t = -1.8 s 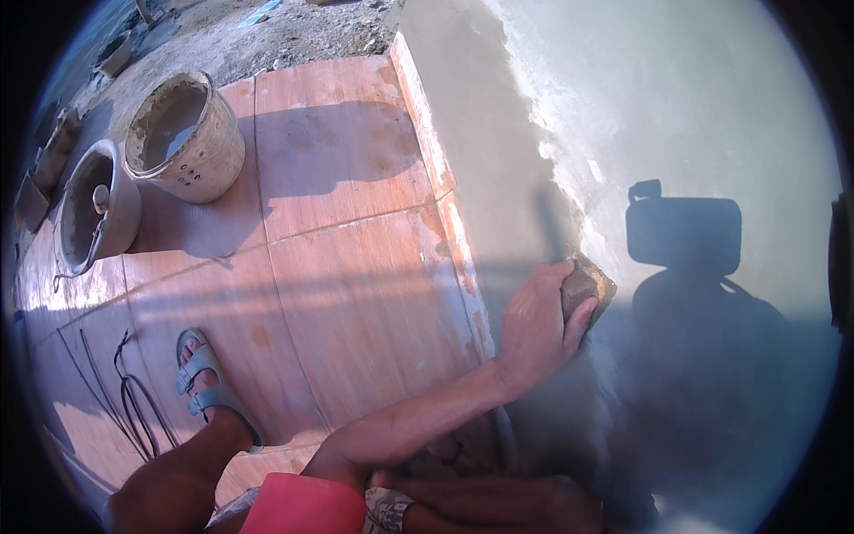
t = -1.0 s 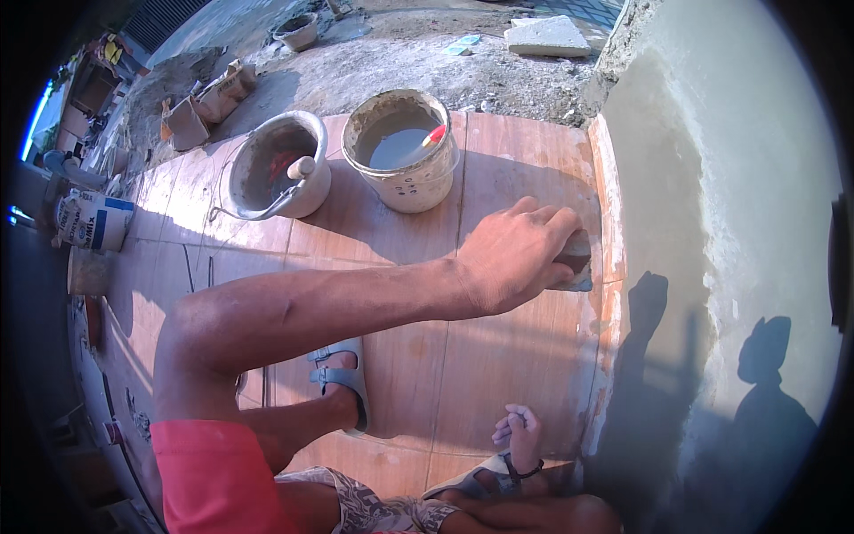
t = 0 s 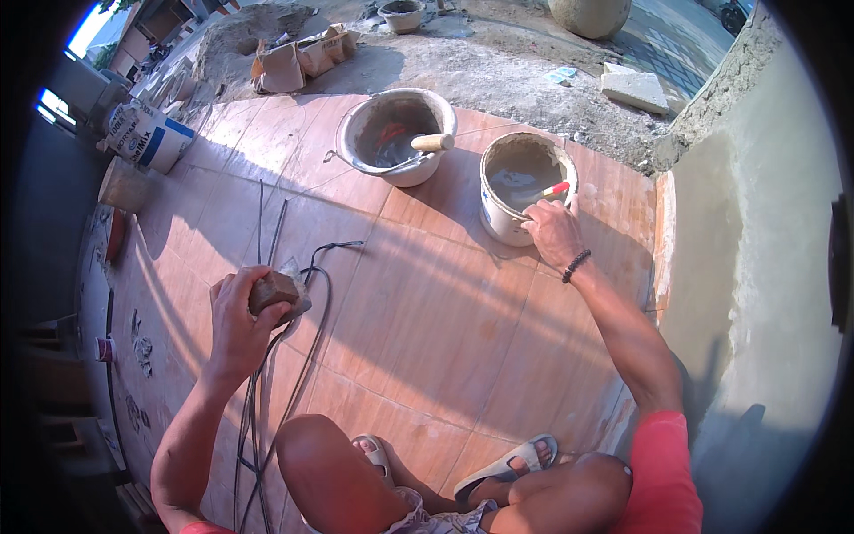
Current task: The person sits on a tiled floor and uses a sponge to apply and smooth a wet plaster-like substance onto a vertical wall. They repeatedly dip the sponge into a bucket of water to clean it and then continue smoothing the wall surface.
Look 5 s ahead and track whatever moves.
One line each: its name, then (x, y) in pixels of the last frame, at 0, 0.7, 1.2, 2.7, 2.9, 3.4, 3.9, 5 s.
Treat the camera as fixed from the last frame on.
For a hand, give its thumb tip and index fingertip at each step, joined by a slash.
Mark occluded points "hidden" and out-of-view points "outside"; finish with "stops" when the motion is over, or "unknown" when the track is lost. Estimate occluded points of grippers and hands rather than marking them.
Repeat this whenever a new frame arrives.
small wooden-handled sponge float: (279, 292) (399, 172) (397, 180) hidden hidden (542, 350) hidden (546, 381)
white water bucket: (528, 187) (528, 312) (516, 351) stops
gray mortar bucket with wire handle: (396, 138) (406, 136) (403, 141) (400, 195) stops
left hand: (276, 307)/(263, 272) (379, 157)/(390, 153) (382, 167)/(395, 166) (535, 363)/(547, 358) (512, 349)/(525, 348) (522, 339)/(543, 332) (512, 349)/(528, 345) (525, 365)/(551, 352)
right hand: (524, 225)/(527, 221) (512, 370)/(516, 368) (492, 414)/(496, 413) (576, 457)/(586, 435) (574, 474)/(583, 455) (574, 475)/(581, 456) (570, 473)/(577, 456) (635, 516)/(650, 501)

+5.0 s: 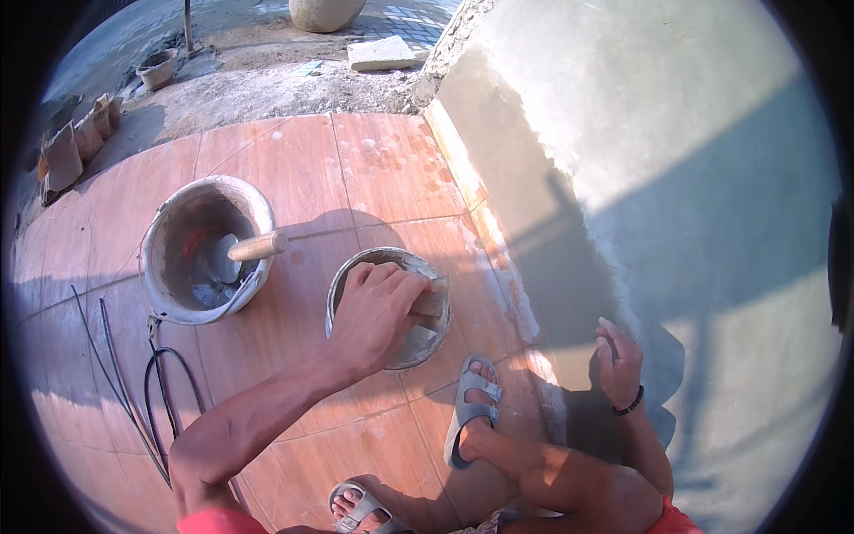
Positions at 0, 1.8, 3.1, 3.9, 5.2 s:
small wooden-handled sponge float: (430, 303) (564, 169) (580, 219) (589, 257) (583, 194)
left hand: (403, 305)/(414, 279) (562, 169)/(543, 166) (588, 221)/(567, 215) (594, 262)/(575, 253) (587, 200)/(566, 192)
right hand: (602, 337)/(601, 318) (768, 425)/(790, 409) (766, 437)/(786, 426) (771, 423)/(791, 412) (770, 430)/(791, 419)

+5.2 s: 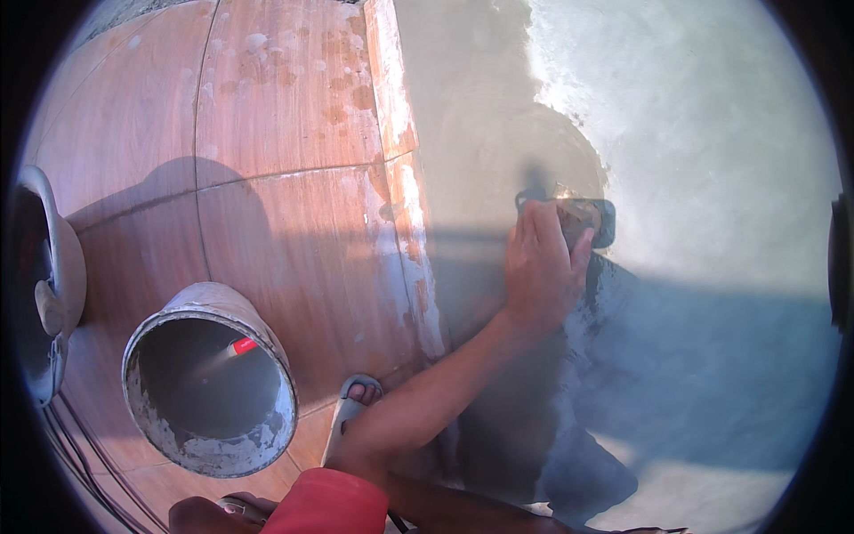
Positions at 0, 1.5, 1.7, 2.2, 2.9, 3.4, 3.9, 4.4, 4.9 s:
small wooden-handled sponge float: (576, 219) (539, 87) (548, 293) (510, 232) (543, 286) (555, 248) (577, 208) (619, 247) (547, 307)
left hand: (577, 231)/(549, 203) (539, 106)/(506, 90) (555, 305)/(535, 278) (526, 247)/(497, 229) (554, 299)/(531, 275) (569, 281)/(541, 255) (586, 225)/(558, 203) (618, 265)/(599, 239) (548, 315)/(528, 292)

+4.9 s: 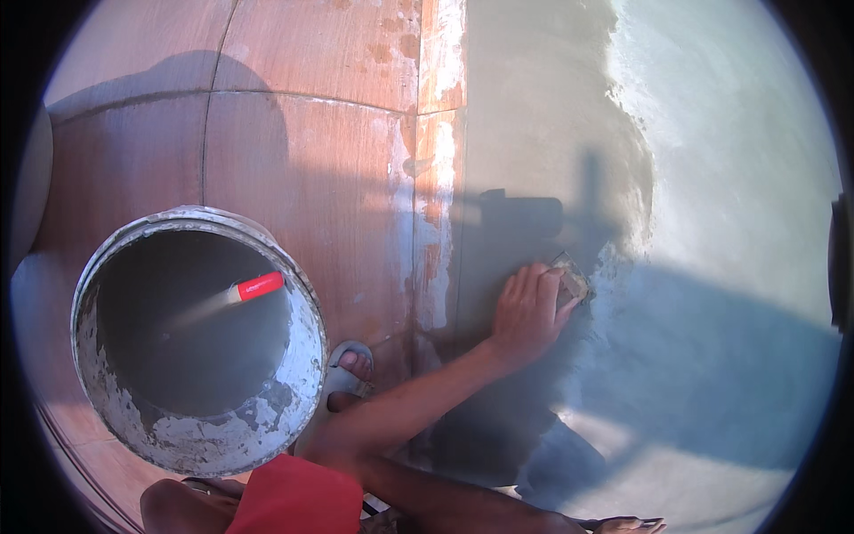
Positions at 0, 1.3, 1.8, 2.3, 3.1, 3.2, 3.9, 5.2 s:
small wooden-handled sponge float: (570, 286) (478, 288) (537, 241) (604, 256) (594, 353) (577, 358) (490, 199) (536, 328)
left hand: (569, 294)/(555, 269) (490, 293)/(465, 279) (547, 273)/(523, 251) (595, 275)/(577, 250) (592, 347)/(585, 325) (578, 349)/(571, 326) (499, 217)/(471, 203) (537, 333)/(519, 316)

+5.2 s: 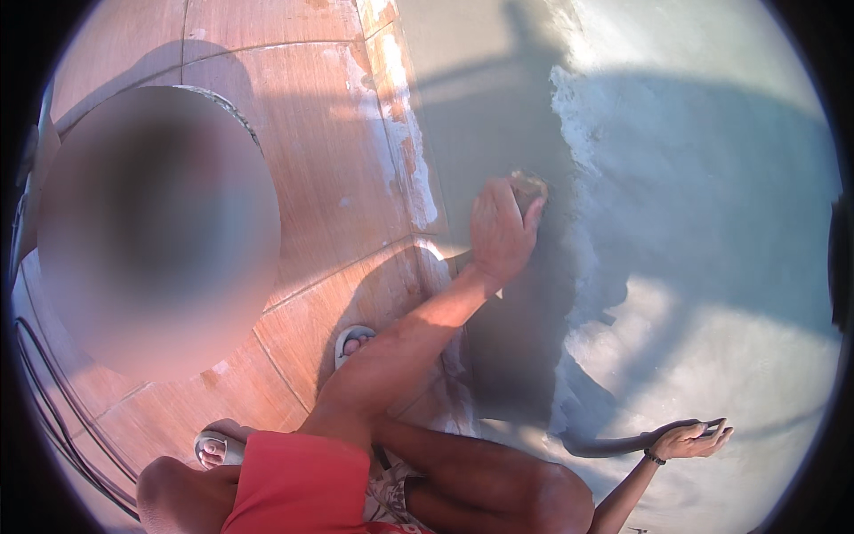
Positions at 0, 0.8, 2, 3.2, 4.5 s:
small wooden-handled sponge float: (527, 192) (557, 285) (493, 204) (573, 162) (451, 59)
left hand: (531, 199)/(505, 183) (560, 285)/(546, 260) (499, 190)/(471, 186) (564, 174)/(538, 150) (427, 70)/outside
right hand: (708, 426)/(727, 419) (708, 424)/(728, 418) (708, 422)/(726, 416) (704, 429)/(726, 423) (655, 406)/(670, 393)

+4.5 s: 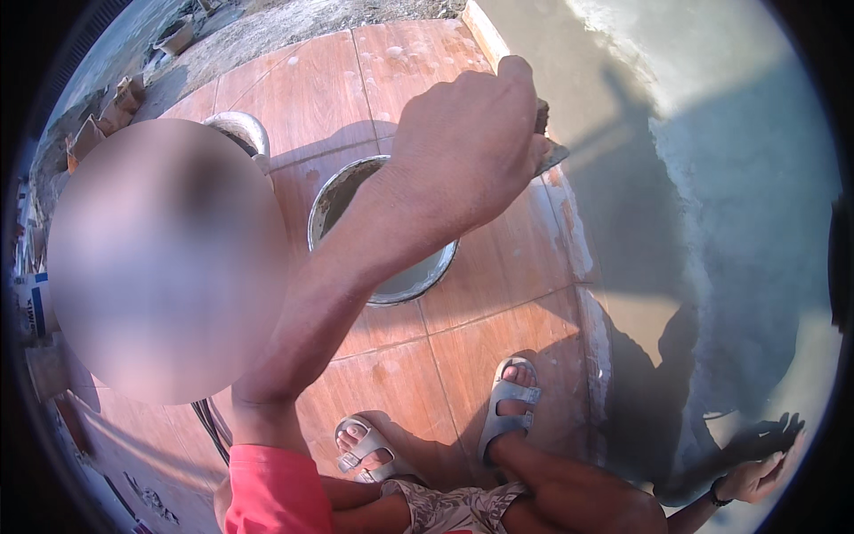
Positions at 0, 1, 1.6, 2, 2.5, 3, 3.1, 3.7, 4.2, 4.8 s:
small wooden-handled sponge float: (546, 140) (388, 226) (382, 212) (388, 229) (383, 212) (586, 153) (604, 148) (641, 144) (656, 211) (689, 236)
left hand: (534, 149)/(509, 109) (372, 231)/(381, 198) (376, 241)/(373, 199) (373, 248)/(370, 206) (373, 227)/(367, 188) (593, 147)/(571, 138) (609, 134)/(590, 131) (659, 167)/(636, 153) (661, 204)/(642, 190) (679, 228)/(661, 210)
right hand: (761, 448)/(777, 431) (510, 394)/(502, 386) (514, 391)/(508, 383) (518, 392)/(513, 385) (521, 389)/(517, 383) (529, 390)/(519, 381) (529, 392)/(520, 384) (536, 397)/(528, 389) (542, 396)/(535, 386) (552, 397)/(548, 392)

